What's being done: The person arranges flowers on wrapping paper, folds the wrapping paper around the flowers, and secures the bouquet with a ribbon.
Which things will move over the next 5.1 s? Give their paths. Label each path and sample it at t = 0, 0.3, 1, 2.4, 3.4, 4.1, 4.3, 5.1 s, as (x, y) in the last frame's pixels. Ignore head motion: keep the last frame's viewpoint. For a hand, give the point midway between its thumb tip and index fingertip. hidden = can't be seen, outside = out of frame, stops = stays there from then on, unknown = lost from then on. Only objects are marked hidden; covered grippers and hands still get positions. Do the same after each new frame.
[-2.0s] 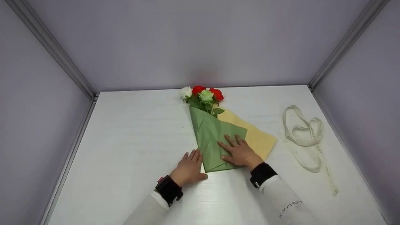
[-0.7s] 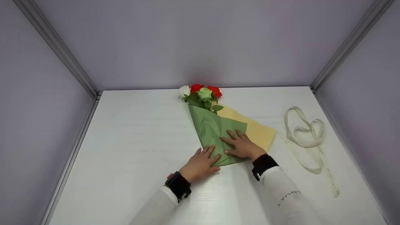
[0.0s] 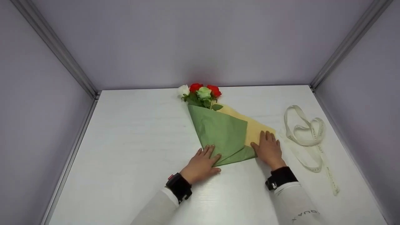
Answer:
green and yellow wrapping paper: (223, 133) (223, 133) (223, 133) (222, 133) (221, 132) (213, 131) stops
left hand: (221, 160) (221, 161) (221, 161) (218, 171) unknown
right hand: (257, 136) (263, 139) (258, 138) (242, 151) (244, 153) (228, 144) (224, 145) (218, 145)

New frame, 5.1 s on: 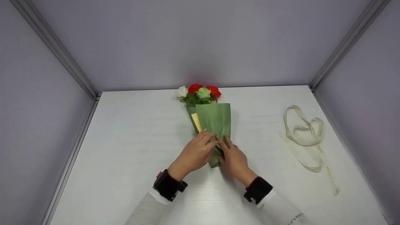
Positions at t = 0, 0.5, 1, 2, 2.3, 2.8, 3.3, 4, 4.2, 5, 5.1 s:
bunch of red, white and green roses: (199, 95) (200, 95) (199, 96) (200, 96) (200, 96) (200, 98) (207, 100) stops
green and yellow wrapping paper: (211, 131) (210, 131) (209, 131) (202, 134) (200, 135) (200, 136) (203, 139) stops
left hand: (216, 144) (216, 145) (213, 148) (201, 150) (200, 152) (207, 151) (209, 158) (201, 158) (201, 161) (204, 181) (204, 181)
right hand: (218, 145) (222, 146) (221, 149) (216, 148) (213, 149) (211, 153) (211, 159) (213, 152) (211, 153) (203, 157) unknown

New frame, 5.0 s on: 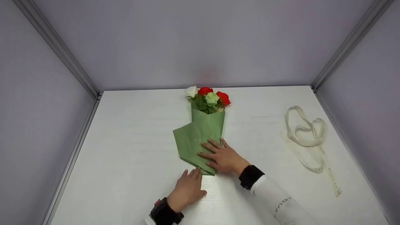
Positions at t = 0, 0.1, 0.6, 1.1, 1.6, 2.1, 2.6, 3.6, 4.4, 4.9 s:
left hand: (204, 181) (204, 181) (204, 180) (207, 182) (202, 160) (202, 150) (200, 151) unknown

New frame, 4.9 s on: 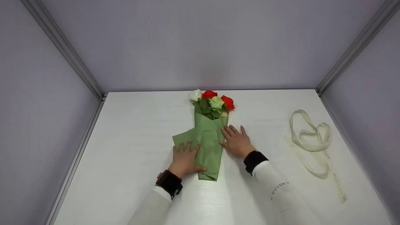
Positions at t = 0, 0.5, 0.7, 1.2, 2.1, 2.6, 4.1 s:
bunch of red, white and green roses: (212, 103) (212, 103) (212, 102) (209, 101) (210, 101) (210, 101) (161, 100)
green and yellow wrapping paper: (205, 144) (205, 144) (204, 144) (204, 142) (204, 142) (205, 142) (165, 136)
left hand: (203, 155) (203, 155) (204, 155) (212, 155) (213, 155) (213, 155) (188, 151)
right hand: (222, 135) (220, 152) (220, 151) (219, 150) (221, 172) (221, 177) (235, 169)

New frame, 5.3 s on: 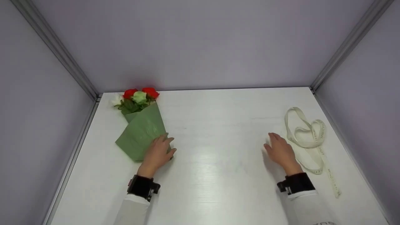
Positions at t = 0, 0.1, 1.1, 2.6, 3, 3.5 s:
cream printed ribbon: (308, 140) (308, 140) (308, 140) (268, 148) (240, 151) (228, 135)
left hand: (175, 143) (177, 143) (193, 154) (219, 144) (210, 151) (183, 136)
right hand: (268, 138) (273, 135) (284, 133) (218, 149) (230, 148) (254, 136)

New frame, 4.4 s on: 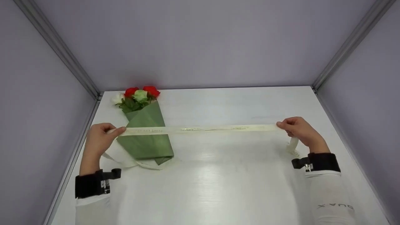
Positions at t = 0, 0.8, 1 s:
left hand: (124, 131) (91, 126) (103, 133)
right hand: (279, 127) (303, 113) (310, 111)

